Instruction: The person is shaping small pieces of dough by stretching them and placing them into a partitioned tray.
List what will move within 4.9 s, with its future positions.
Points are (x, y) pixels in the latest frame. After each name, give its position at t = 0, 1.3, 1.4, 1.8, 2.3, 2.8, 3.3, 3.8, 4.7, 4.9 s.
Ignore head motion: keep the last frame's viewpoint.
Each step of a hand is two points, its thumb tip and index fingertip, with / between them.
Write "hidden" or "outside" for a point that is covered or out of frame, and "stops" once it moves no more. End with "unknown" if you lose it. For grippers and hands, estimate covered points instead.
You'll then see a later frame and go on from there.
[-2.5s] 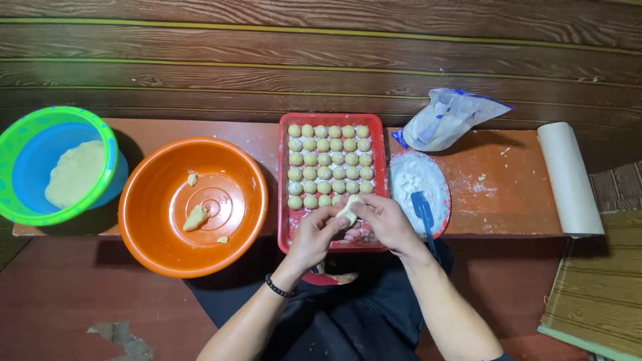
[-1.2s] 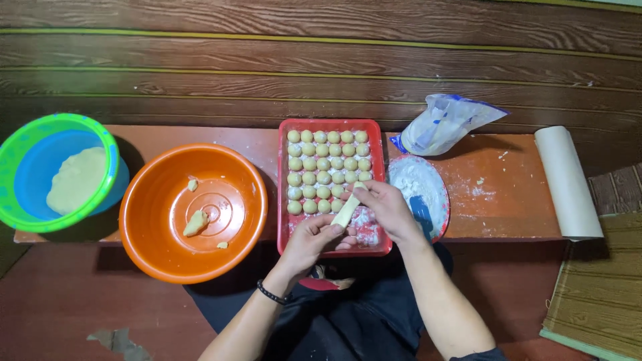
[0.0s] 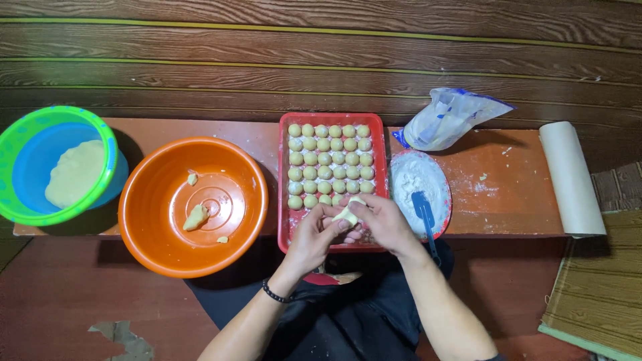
small pale yellow dough piece: (349, 212) (348, 206) (348, 208) (349, 206) (340, 213) (347, 214) (347, 207) (350, 207) (342, 199) (334, 201)
left hand: (348, 220)/(345, 213) (351, 221)/(353, 218) (359, 225)/(361, 215) (341, 214)/(354, 210) (347, 220)/(344, 202) (340, 210)/(351, 212) (347, 216)/(351, 213) (343, 219)/(348, 214) (336, 211)/(344, 201) (336, 213)/(342, 202)
right hand: (351, 203)/(343, 198) (349, 196)/(342, 191) (351, 193)/(345, 188) (347, 200)/(343, 186) (353, 211)/(342, 186) (341, 216)/(333, 203) (352, 202)/(338, 191) (354, 195)/(348, 188) (348, 206)/(343, 183) (346, 224)/(333, 189)

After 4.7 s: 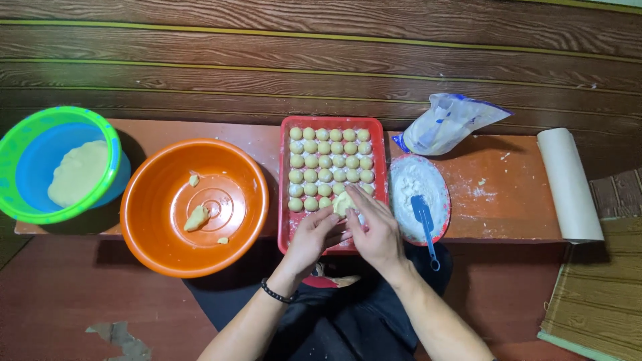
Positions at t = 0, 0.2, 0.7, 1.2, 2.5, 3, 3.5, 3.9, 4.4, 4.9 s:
left hand: (337, 215)/(345, 206) (337, 218)/(343, 206) (345, 221)/(347, 208) (344, 215)/(348, 211) (335, 211)/(339, 203) (340, 214)/(332, 194) (339, 221)/(342, 209) (348, 222)/(353, 213) (337, 206)/(342, 203) (333, 206)/(335, 205)
right hand: (349, 210)/(345, 187) (347, 228)/(334, 193) (340, 219)/(337, 201) (351, 206)/(344, 196) (361, 192)/(360, 183) (344, 217)/(336, 194) (339, 231)/(344, 204) (344, 217)/(337, 202) (355, 201)/(346, 201) (366, 196)/(357, 194)

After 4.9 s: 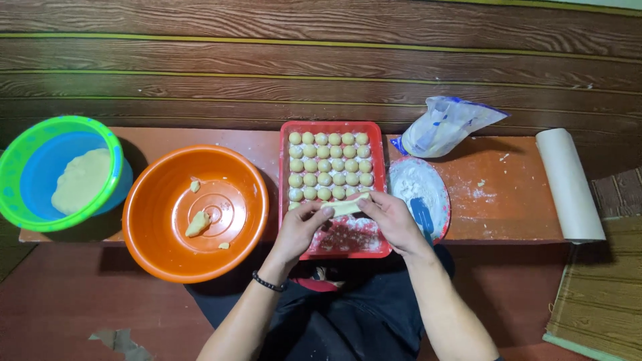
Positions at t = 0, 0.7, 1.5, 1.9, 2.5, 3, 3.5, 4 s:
small pale yellow dough piece: (345, 207) (340, 205) (333, 198) (342, 207) (343, 207) (344, 210) (342, 204) (335, 199)
left hand: (330, 211)/(332, 210) (319, 207)/(325, 209) (335, 212)/(330, 194) (341, 212)/(340, 210) (339, 218)/(338, 209) (340, 224)/(338, 220) (326, 214)/(328, 208) (333, 219)/(328, 197)
right hand: (363, 200)/(354, 198) (368, 200)/(355, 206) (345, 225)/(336, 202) (342, 217)/(339, 198) (351, 213)/(349, 199) (359, 205)/(352, 199) (362, 199)/(358, 191) (340, 216)/(342, 193)

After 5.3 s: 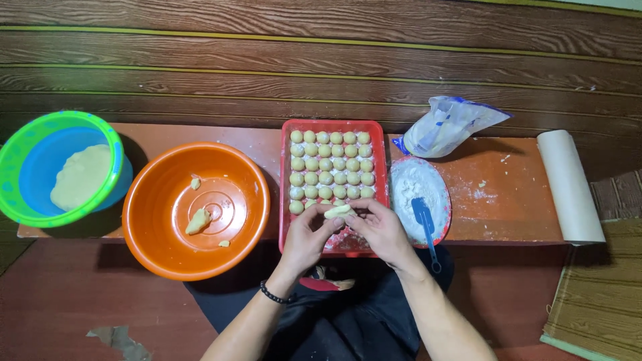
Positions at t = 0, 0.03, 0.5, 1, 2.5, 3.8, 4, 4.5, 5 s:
small pale yellow dough piece: (338, 212) (338, 211) (338, 211) (347, 210) (344, 215) (348, 204) (351, 207) (341, 192) (337, 201)
left hand: (340, 220)/(337, 208) (341, 221)/(338, 209) (340, 223)/(337, 213) (338, 218)/(337, 210) (350, 223)/(348, 207) (337, 210)/(337, 205) (342, 214)/(343, 209) (343, 211)/(334, 186) (338, 207)/(334, 196)
right hand: (343, 219)/(343, 204) (343, 220)/(344, 204) (343, 223)/(345, 204) (357, 209)/(357, 197) (357, 217)/(357, 187) (362, 206)/(360, 191) (366, 202)/(364, 190) (353, 217)/(353, 190) (364, 214)/(367, 188)

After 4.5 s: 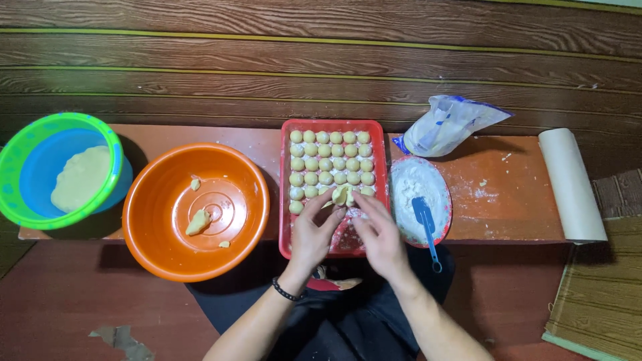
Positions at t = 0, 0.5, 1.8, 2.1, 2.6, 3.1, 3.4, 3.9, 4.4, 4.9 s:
small pale yellow dough piece: (342, 195) (338, 203) (343, 217) (345, 217) (344, 211) (344, 207) (345, 203) (337, 194) (330, 197) (342, 208)
left hand: (344, 213)/(334, 189) (339, 209)/(334, 199) (342, 218)/(340, 216) (347, 225)/(343, 217) (340, 217)/(339, 210) (332, 212)/(333, 206) (329, 210)/(331, 205) (344, 222)/(332, 189) (329, 206)/(327, 194) (345, 217)/(340, 209)
right hand: (354, 219)/(354, 193) (364, 217)/(367, 190) (340, 236)/(335, 198) (349, 227)/(349, 210) (353, 221)/(354, 206) (360, 209)/(360, 198) (365, 200)/(364, 193) (348, 224)/(342, 202) (362, 209)/(362, 188) (346, 216)/(346, 201)

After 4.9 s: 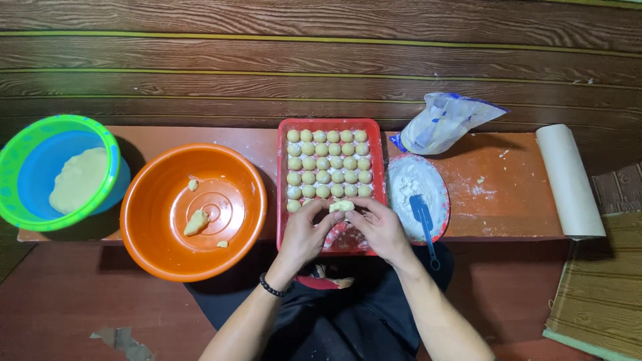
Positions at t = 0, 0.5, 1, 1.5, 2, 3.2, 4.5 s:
left hand: (343, 216)/(339, 208) (339, 216)/(338, 213) (333, 209)/(334, 204) (325, 206)/(330, 195) (319, 207)/(332, 203) (340, 224)/(334, 210) (334, 217)/(331, 205)
right hand: (345, 215)/(344, 200) (353, 204)/(351, 197) (358, 203)/(354, 197) (360, 202)/(352, 190) (360, 208)/(355, 198) (345, 215)/(345, 199) (359, 204)/(357, 192)

